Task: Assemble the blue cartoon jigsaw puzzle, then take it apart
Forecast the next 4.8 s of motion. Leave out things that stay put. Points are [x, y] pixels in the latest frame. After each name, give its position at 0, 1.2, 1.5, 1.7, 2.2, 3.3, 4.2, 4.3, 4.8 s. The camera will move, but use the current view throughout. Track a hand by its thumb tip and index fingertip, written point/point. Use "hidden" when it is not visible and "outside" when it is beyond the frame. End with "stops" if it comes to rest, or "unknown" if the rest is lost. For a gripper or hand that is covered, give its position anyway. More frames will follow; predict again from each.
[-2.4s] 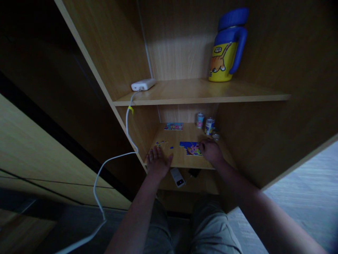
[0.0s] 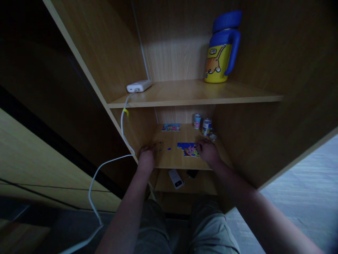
small yellow-blue jigsaw piece: hidden [169, 148] [179, 148] [178, 146] [178, 145] [179, 148] stops
left hand: [151, 156]/[156, 148] [165, 150]/[167, 149] [178, 149]/[181, 149] [177, 148]/[180, 148] [177, 148]/[180, 148] [179, 151]/[182, 151] [181, 150]/[179, 150] stops

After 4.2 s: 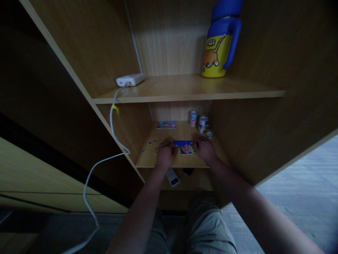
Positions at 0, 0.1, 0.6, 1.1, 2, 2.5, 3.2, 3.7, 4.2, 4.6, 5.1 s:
left hand: [177, 149]/[175, 148] [177, 149]/[176, 148] [175, 148]/[174, 147] [174, 148]/[174, 147] [173, 148]/[173, 147] [170, 149]/[171, 148] [175, 170]/[173, 159] stops

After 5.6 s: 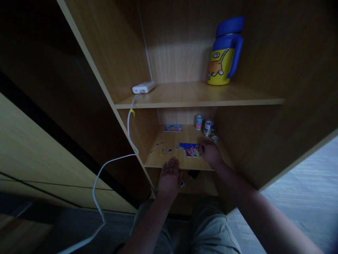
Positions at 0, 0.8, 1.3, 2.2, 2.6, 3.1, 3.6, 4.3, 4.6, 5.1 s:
left hand: [180, 172]/[179, 161] [175, 179]/[177, 164] [175, 180]/[178, 164] [177, 175]/[178, 165] [177, 150]/[175, 148] [177, 149]/[177, 149] [179, 151]/[179, 151] [182, 153]/[178, 151] [180, 152]/[181, 151] [175, 149]/[176, 149]

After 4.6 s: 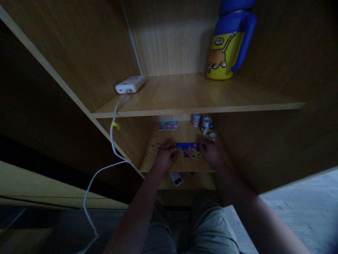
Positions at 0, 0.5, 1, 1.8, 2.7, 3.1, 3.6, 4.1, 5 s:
left hand: [178, 154]/[178, 152] [171, 151]/[173, 150] [178, 153]/[176, 152] [178, 151]/[179, 149] [178, 151]/[176, 149] [177, 150]/[177, 149] [177, 150]/[176, 148] [175, 149]/[178, 149] [162, 149]/[162, 141]

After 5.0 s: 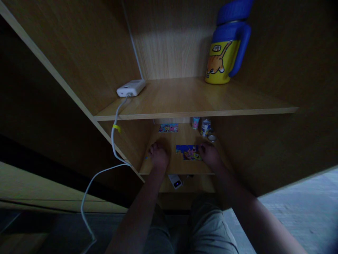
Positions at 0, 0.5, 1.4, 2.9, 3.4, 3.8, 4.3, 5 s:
small yellow patterned jigsaw piece: hidden hidden hidden hidden [168, 147] [169, 147] [174, 150] [176, 151]
left hand: [162, 151]/[161, 144] [162, 152]/[164, 147] [160, 150]/[161, 146] [163, 148]/[161, 147] [166, 146]/[167, 144] [168, 147]/[169, 146] [172, 152]/[175, 148] [174, 153]/[175, 154]

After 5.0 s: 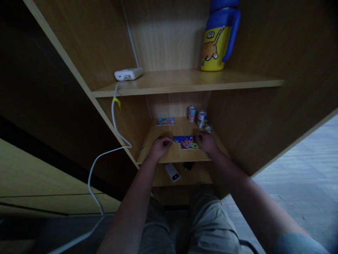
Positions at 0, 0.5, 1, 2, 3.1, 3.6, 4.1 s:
small yellow patterned jigsaw piece: [173, 142] [174, 143] [174, 143] [179, 146] stops
small light blue jigsaw piece: [144, 147] [144, 147] [144, 147] [144, 147] hidden hidden [166, 143]
left hand: [171, 143]/[173, 144] [172, 144]/[173, 144] [171, 144]/[173, 143] [179, 148]/[178, 152] [161, 143]/[159, 138] [149, 147]/[155, 141] [165, 146]/[168, 147]

